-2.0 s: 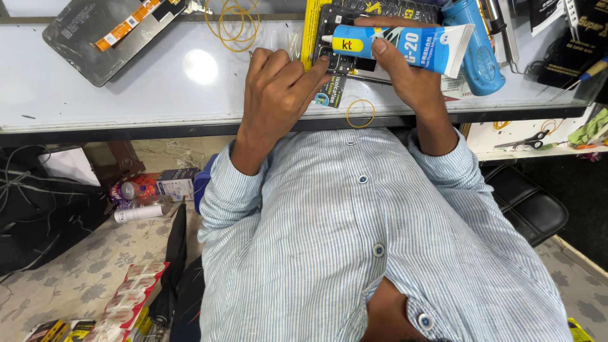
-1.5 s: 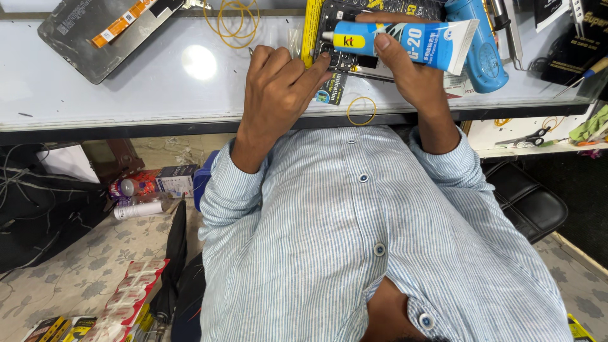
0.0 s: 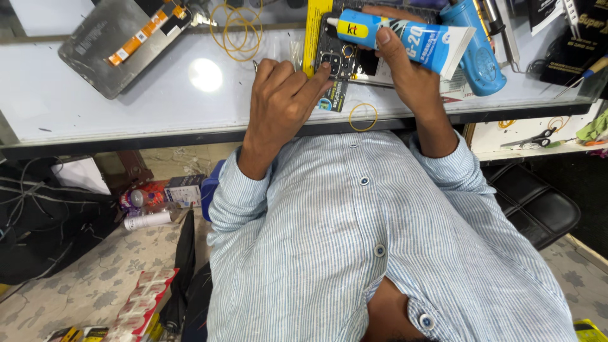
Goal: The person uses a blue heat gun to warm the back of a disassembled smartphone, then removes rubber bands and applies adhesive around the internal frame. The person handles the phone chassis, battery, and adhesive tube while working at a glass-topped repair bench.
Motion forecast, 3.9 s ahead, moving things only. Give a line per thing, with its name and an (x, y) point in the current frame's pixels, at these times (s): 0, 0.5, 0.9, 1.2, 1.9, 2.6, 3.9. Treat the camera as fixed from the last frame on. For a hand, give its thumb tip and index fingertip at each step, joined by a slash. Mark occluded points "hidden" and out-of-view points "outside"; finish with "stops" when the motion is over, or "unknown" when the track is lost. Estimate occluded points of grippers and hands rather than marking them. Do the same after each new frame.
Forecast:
blue G-20 adhesive tube: (403, 40) (407, 37) (419, 26) (433, 6) (438, 3) (422, 5) (400, 46)
opened smartphone chassis: (366, 58) (366, 58) (366, 58) (366, 58) (366, 58) (362, 59) (347, 88)
black and yellow flat package: (364, 19) (364, 19) (364, 19) (364, 19) (364, 19) (360, 26) (342, 60)
left hand: (332, 84)/(327, 67) (333, 87)/(330, 68) (334, 87)/(331, 69) (335, 87)/(331, 71) (340, 95)/outside (330, 100)/(316, 18) (322, 134)/(307, 42)
right hand: (382, 32)/(375, 14) (384, 31)/(379, 14) (397, 20)/(386, 16) (410, 5)/(410, 15) (416, 2)/(416, 2) (398, 13)/(401, 18) (381, 54)/(389, 56)

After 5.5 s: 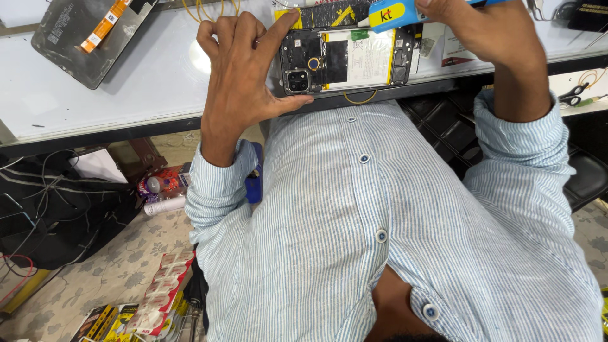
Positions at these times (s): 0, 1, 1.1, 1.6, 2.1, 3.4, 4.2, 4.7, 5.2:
blue G-20 adhesive tube: (409, 10) (436, 15) (437, 14) (445, 18) (499, 7) (503, 27) (498, 40) (485, 55) (476, 60)
opened smartphone chassis: (348, 60) (347, 57) (348, 57) (347, 59) (341, 60) (343, 55) (343, 51) (339, 49) (336, 51)
black and yellow flat package: (342, 25) (345, 18) (347, 16) (348, 19) (348, 13) stops
left hand: (315, 113)/(290, 18) (317, 109)/(288, 19) (316, 109)/(287, 20) (314, 110)/(286, 23) (311, 113)/(281, 28) (315, 109)/(279, 25) (311, 105)/(276, 18) (307, 95)/(276, 12) (301, 96)/(270, 12)
right hand: outside/(432, 8) (478, 2)/(473, 11) (481, 8)/(474, 11) (479, 9)/(479, 23) (474, 4)/(466, 1) (477, 21)/(472, 16) (479, 31)/(470, 22) (465, 47)/(452, 31) (461, 50)/(444, 38)

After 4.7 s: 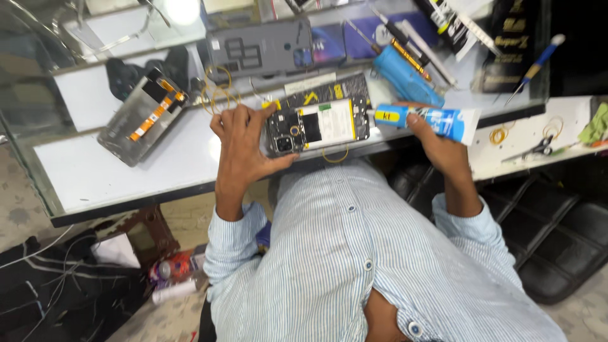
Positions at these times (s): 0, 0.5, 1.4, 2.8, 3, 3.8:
blue G-20 adhesive tube: (426, 121) (421, 125) (424, 126) (327, 132) (329, 127) (327, 125)
opened smartphone chassis: (317, 126) (315, 127) (312, 130) (314, 104) stops
right hand: (410, 117)/(399, 108) (408, 119)/(395, 113) (411, 123)/(397, 118) (306, 135)/(302, 116) (307, 130)/(302, 113) (303, 129)/(299, 116)

